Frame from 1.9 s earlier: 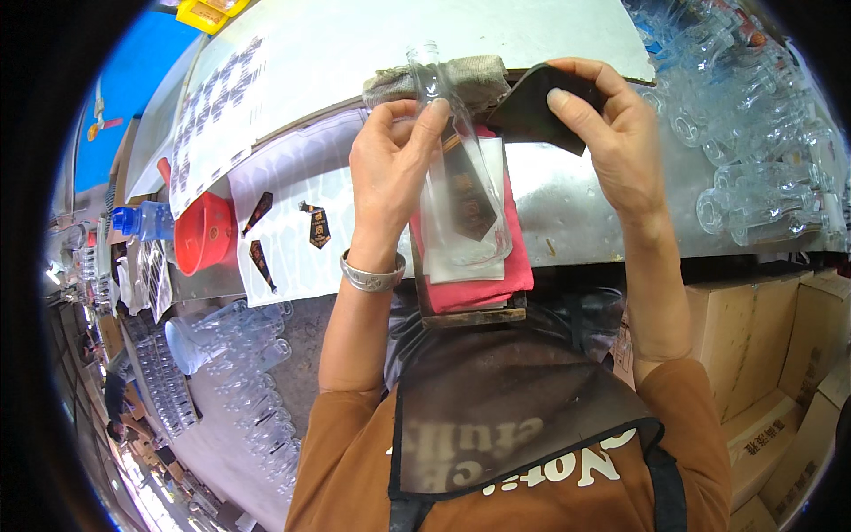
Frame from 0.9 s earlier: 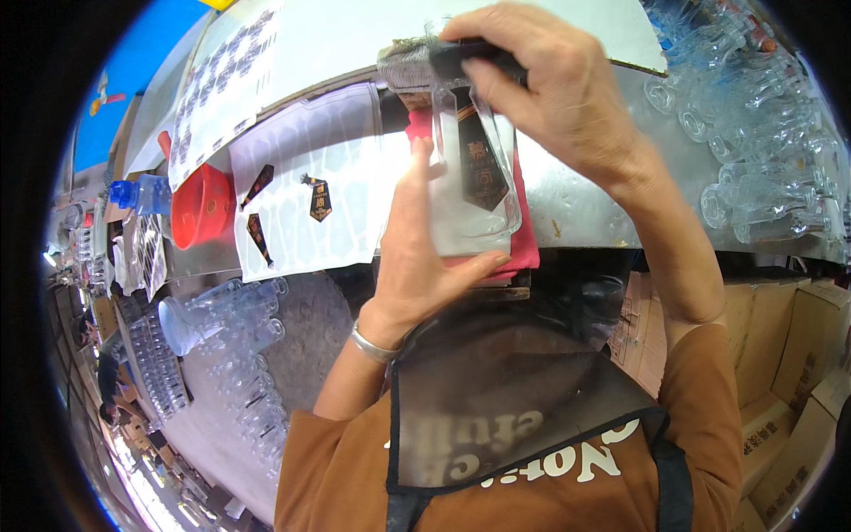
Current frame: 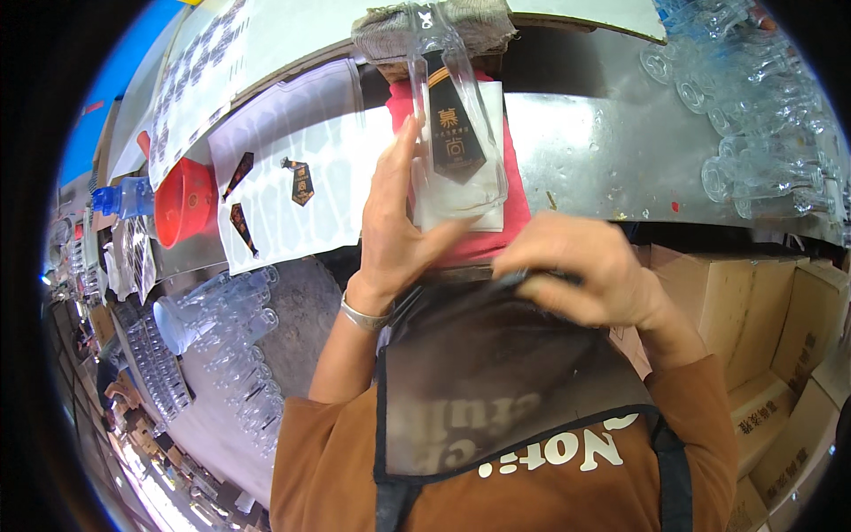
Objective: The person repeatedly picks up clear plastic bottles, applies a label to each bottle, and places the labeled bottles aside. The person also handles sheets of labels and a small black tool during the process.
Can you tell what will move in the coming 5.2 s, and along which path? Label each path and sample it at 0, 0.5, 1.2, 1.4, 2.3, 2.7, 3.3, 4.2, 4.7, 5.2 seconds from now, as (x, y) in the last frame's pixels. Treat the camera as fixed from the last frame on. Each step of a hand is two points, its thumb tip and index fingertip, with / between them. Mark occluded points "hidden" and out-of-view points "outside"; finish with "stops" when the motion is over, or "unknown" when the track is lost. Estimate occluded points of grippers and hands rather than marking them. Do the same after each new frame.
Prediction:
clear bottle: (455, 120) (458, 120) (458, 119) (458, 120) (459, 125) (453, 122) (453, 122) (471, 101) (481, 103) (479, 102)
flat black scraper: (529, 279) (527, 225) (530, 223) (551, 159) outside (523, 39) (463, 148) (558, 204) (590, 227) hidden
clear barcode label: hidden hidden hidden hidden hidden hidden hidden (165, 155) (160, 168) (190, 137)
left hand: (461, 214)/(406, 116) (459, 162)/(405, 96) (447, 154)/(409, 96) (436, 132)/(402, 88) (419, 56)/(420, 73) (421, 38)/(436, 72) (385, 103)/(385, 74) (481, 208)/(423, 120) (191, 128)/(165, 145) (200, 148)/(198, 138)
right hand: (527, 263)/(505, 240) (478, 152)/(492, 131) (487, 145)/(494, 135) (549, 105)/(524, 104) outside (533, 25)/(526, 4) (494, 151)/(461, 138) (525, 176)/(514, 151) (566, 142)/(566, 125) (516, 212)/(514, 127)

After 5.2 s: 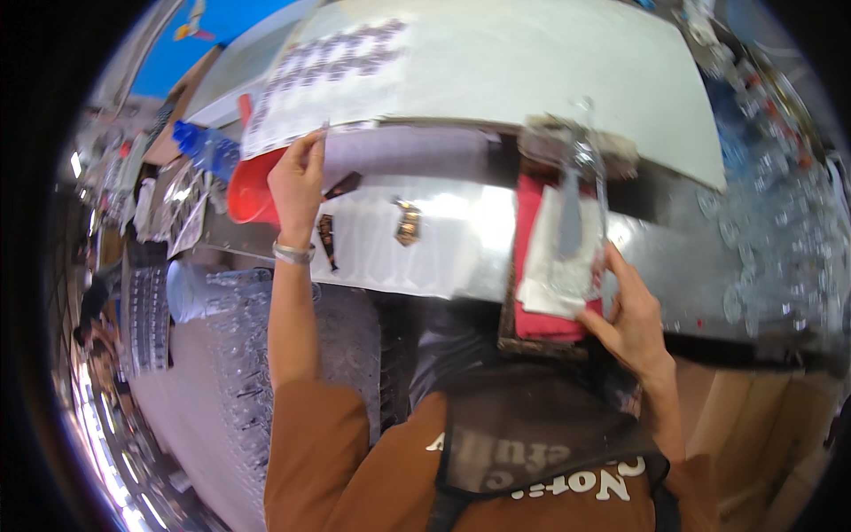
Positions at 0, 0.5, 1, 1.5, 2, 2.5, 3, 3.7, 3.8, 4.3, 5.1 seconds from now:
clear bottle: (582, 213) (570, 209) (570, 211) (569, 218) (575, 215) (577, 220) (578, 212) (580, 216) (580, 216) (570, 243) (307, 329)
flat black scraper: hidden hidden hidden (637, 265) (617, 219) (574, 165) (555, 296) (649, 197) (570, 277) (747, 210) (789, 228)
clear barcode label: (324, 133) (611, 234) (607, 244) (601, 244) (596, 238) (591, 239) (591, 230) (603, 229) (603, 229) (597, 263) hidden
left hand: (320, 147)/(318, 137) (581, 305)/(596, 255) (571, 249)/(587, 190) (571, 249)/(583, 196) (576, 251)/(586, 190) (584, 259)/(529, 146) (571, 299)/(502, 192) (541, 283)/(511, 183) (512, 166)/(496, 102) (572, 146)/(556, 111) (278, 317)/(271, 319)
right hand: (590, 307)/(609, 243) (577, 296)/(604, 243) (581, 297)/(605, 239) (668, 234)/(641, 234) (626, 214)/(623, 185) (587, 172)/(574, 148) (580, 214)/(583, 205) (619, 209)/(621, 190) (576, 283)/(564, 261) (762, 199)/(755, 176) (796, 181)/(811, 177)

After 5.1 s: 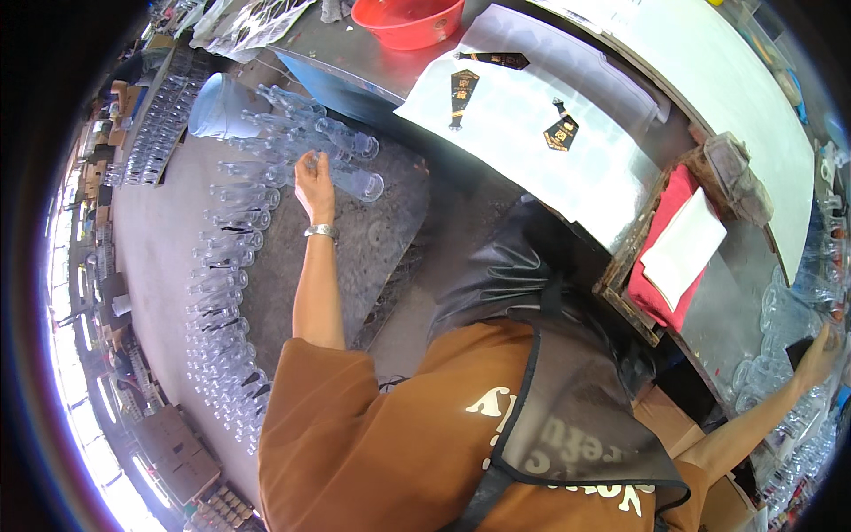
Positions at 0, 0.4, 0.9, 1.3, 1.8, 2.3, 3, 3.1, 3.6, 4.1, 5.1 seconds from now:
clear bottle: (793, 362) (794, 409) (699, 236) (699, 232) (697, 226) (701, 229) (709, 230) (703, 233) (698, 221) (707, 224) (697, 224)
flat black scraper: (802, 352) (802, 405) (753, 373) (688, 335) (666, 351) (673, 355) (680, 353) (681, 352) (688, 349) (695, 345) (688, 337)
black and gold tie-shaped label: (461, 96) (461, 96) (461, 96) (461, 96) (461, 96) (461, 96) (486, 141) (482, 145) (743, 239) (723, 251) (713, 238)
left hand: (324, 152)/(312, 152) (316, 154)/(303, 153) (626, 249)/(661, 168) (660, 291)/(691, 224) (654, 276)/(696, 221) (577, 164)/(559, 104) (479, 173)/(489, 148) (474, 168)/(478, 155) (713, 231)/(730, 236) (709, 239)/(733, 213) (699, 259)/(696, 193)
right hand: (827, 324)/(836, 332) (834, 378)/(840, 364) (764, 171)/(755, 170) (721, 271)/(707, 251) (686, 293)/(703, 264) (698, 303)/(704, 278) (696, 305)/(724, 274) (671, 307)/(709, 270) (664, 296)/(706, 260) (703, 288)/(711, 250) (708, 272)/(703, 247)

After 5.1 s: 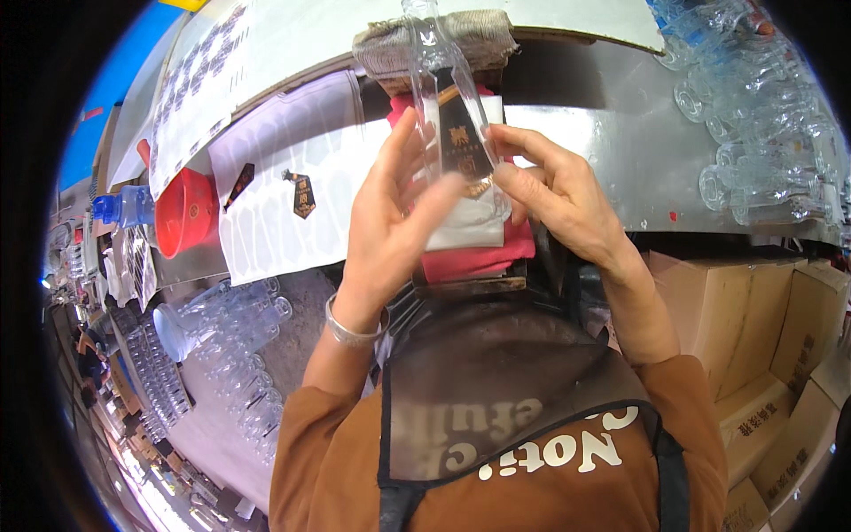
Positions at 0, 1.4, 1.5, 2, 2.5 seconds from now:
flat black scraper: (551, 253) (539, 251) (539, 249) (486, 119) (433, 13)
right hand: (495, 175)/(491, 139) (480, 167)/(486, 129) (483, 162)/(486, 129) (486, 117)/(456, 80) (450, 20)/outside

